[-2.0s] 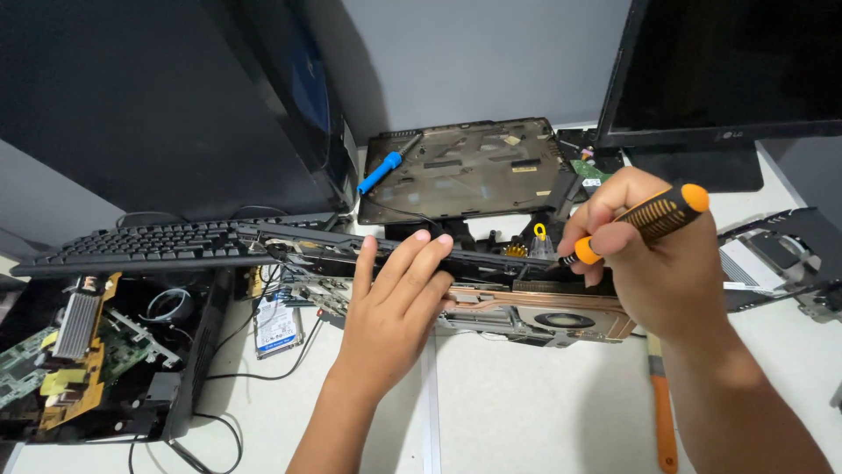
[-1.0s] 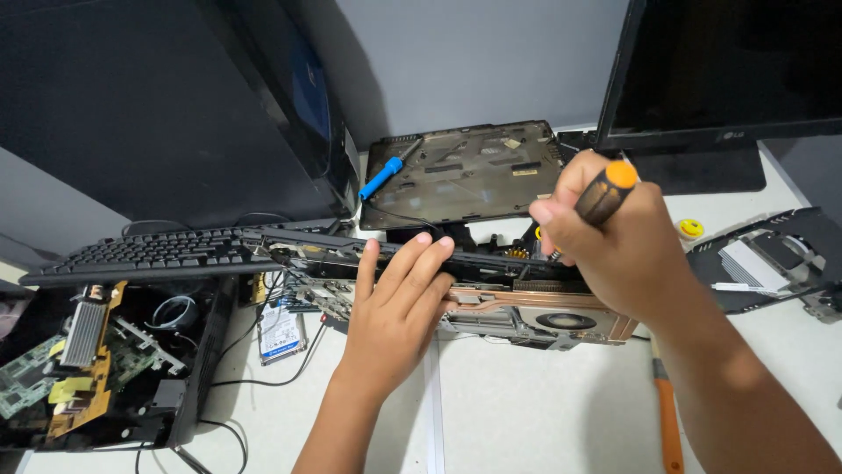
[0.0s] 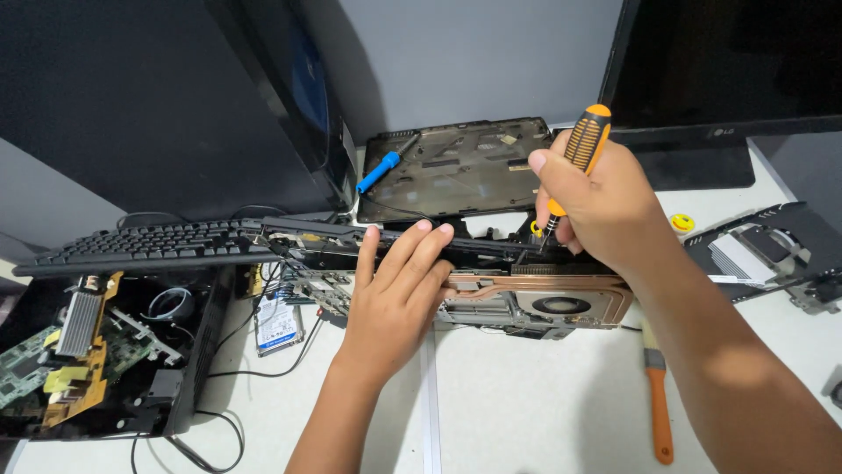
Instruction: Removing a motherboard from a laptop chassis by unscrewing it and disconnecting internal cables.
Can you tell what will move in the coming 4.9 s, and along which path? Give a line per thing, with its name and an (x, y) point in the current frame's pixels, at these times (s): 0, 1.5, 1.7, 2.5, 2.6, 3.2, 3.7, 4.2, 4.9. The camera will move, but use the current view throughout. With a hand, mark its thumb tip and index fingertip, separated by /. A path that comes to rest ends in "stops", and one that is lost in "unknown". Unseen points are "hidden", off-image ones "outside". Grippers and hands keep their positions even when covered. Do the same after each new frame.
orange and black screwdriver: (574, 165) (576, 176) (574, 179) (524, 281) (528, 281) (631, 381) (583, 386) (530, 424) outside
laptop motherboard with fan and copper heat pipes: (463, 299) (458, 298) (460, 299) (427, 330) (426, 332) (470, 308) (422, 334) (436, 289) (475, 357)
black laptop chassis: (463, 248) (459, 242) (460, 242) (436, 274) (441, 272) (481, 256) (433, 355) (480, 359) (479, 436)
left hand: (452, 284)/(448, 265) (453, 290)/(445, 276) (455, 295)/(446, 279) (451, 317)/(447, 291) (449, 309)/(446, 291) (448, 308)/(435, 283) (393, 318)/(378, 305) (365, 252)/(363, 247) (436, 311)/(437, 307)
right hand: (542, 156)/(547, 184) (539, 179)/(551, 191) (539, 185)/(551, 195) (494, 284)/(491, 264) (498, 281)/(492, 262) (606, 349)/(617, 337) (553, 359)/(547, 341) (498, 415)/(506, 417) outside

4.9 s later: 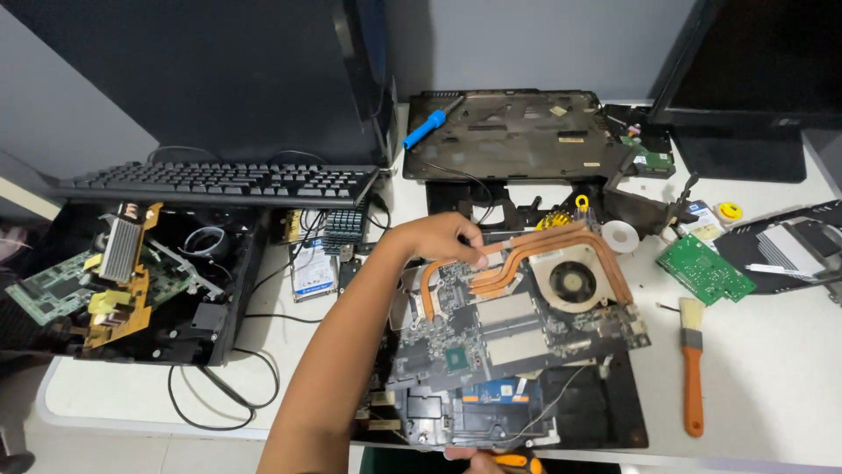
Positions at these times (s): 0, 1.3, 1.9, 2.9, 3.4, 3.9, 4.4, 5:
orange and black screwdriver: (513, 462) (585, 439) (559, 406) (566, 412) outside (534, 413) (535, 399) (533, 401)
laptop motherboard with fan and copper heat pipes: (513, 312) (468, 327) (457, 323) (454, 306) (451, 311) (456, 309) stops
black laptop chassis: (507, 388) (467, 389) stops
left hand: (479, 266)/(477, 263) (379, 348)/(396, 338) (334, 400)/(354, 354) (322, 323)/(331, 313) (320, 321)/(329, 308) (316, 323)/(327, 307) (317, 326)/(333, 309) (324, 326)/(333, 311)
right hand: (486, 446)/(462, 449) (535, 419)/(524, 403) (535, 385)/(530, 355) (552, 364)/(528, 348) (518, 446)/(517, 425) (533, 408)/(527, 373) (531, 394)/(523, 374) (527, 392)/(523, 377)

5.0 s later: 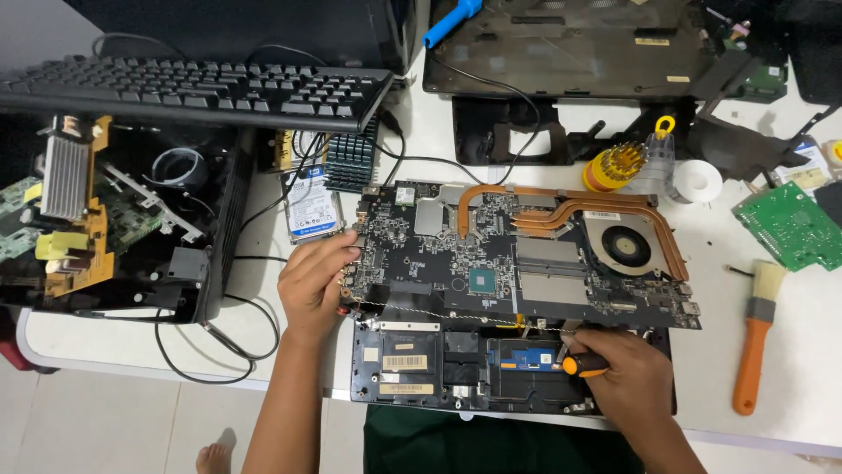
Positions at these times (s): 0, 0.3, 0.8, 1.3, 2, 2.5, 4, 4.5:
orange and black screwdriver: (587, 363) (597, 372) (590, 393) (504, 427) (476, 373) (512, 370) (474, 373) (712, 308)
left hand: (347, 270)/(357, 253) (347, 270)/(358, 253) (347, 271)/(359, 255) (350, 272)/(360, 258) (347, 272)/(359, 257) (353, 279)/(360, 264) (355, 281)/(347, 267) (360, 300)/(358, 290)
right hand: (579, 352)/(578, 336) (573, 344)/(591, 329) (574, 346)/(588, 334) (511, 388)/(496, 366) (483, 344)/(479, 334) (515, 335)/(511, 328) (475, 352)/(469, 332) (687, 301)/(705, 278)

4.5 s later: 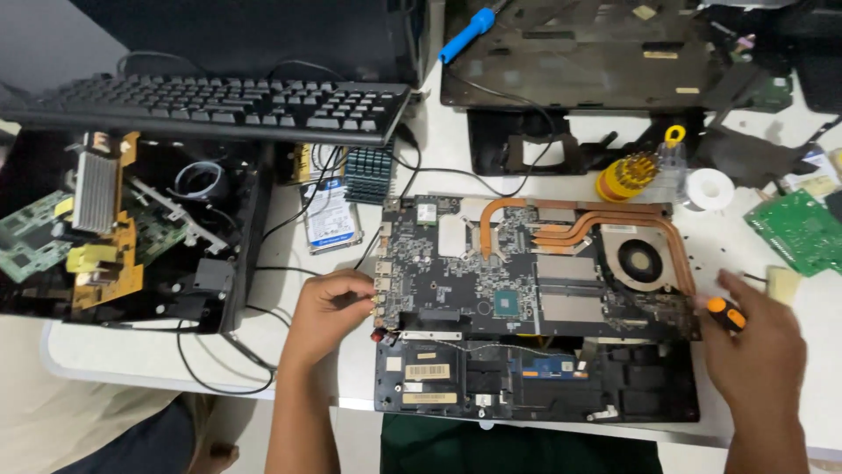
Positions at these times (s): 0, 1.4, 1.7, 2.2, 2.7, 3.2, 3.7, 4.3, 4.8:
orange and black screwdriver: (726, 313) (705, 312) (710, 304) (759, 302) (775, 305) (763, 242) (765, 249) stops
laptop motherboard with fan and copper heat pipes: (533, 270) (528, 269) (527, 272) (532, 265) (532, 259) (531, 261) (532, 262) (535, 266) (557, 254)
left hand: (378, 307)/(377, 297) (375, 308)/(381, 293) (381, 309)/(382, 315) (356, 298)/(376, 297) (371, 287)/(371, 255) (368, 286)/(387, 266) (374, 282)/(386, 266) (375, 281)/(387, 262) (374, 262)/(386, 244)
right hand: (700, 306)/(717, 283) (682, 307)/(692, 286) (683, 301)/(691, 280) (711, 295)/(715, 274) (727, 296)/(724, 276) (739, 262)/(754, 232) (768, 277)/(782, 261) (618, 430)/(618, 406) (688, 462)/(675, 431)

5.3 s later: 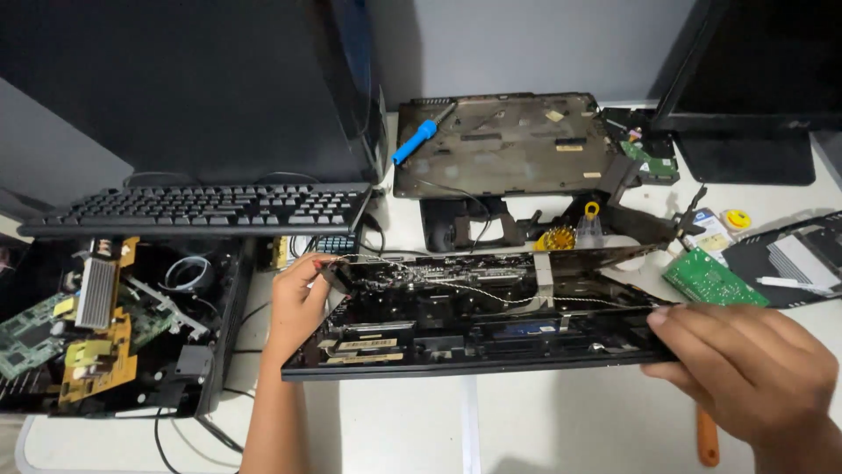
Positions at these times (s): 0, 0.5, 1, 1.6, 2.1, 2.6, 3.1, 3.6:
laptop motherboard with fan and copper heat pipes: (487, 276) (485, 246) (486, 258) (489, 256) (488, 258) (486, 264) (490, 271) (475, 265)
black laptop chassis: (487, 340) (506, 281) (509, 305) (506, 332) (503, 319) (502, 343) (501, 359) (495, 348)
left hand: (333, 274)/(341, 263) (337, 250)/(345, 256) (336, 257)/(339, 254) (341, 257)/(345, 252) (337, 255)/(340, 252) (340, 258)/(345, 255) (343, 277)/(345, 266) (313, 295)/(304, 273)
right hand: (643, 357)/(661, 330) (646, 299)/(665, 237) (720, 339)/(631, 269) (714, 259)/(660, 253) (688, 254)/(656, 244) (652, 278)/(634, 263) (659, 299)/(640, 286) (658, 288)/(642, 267)

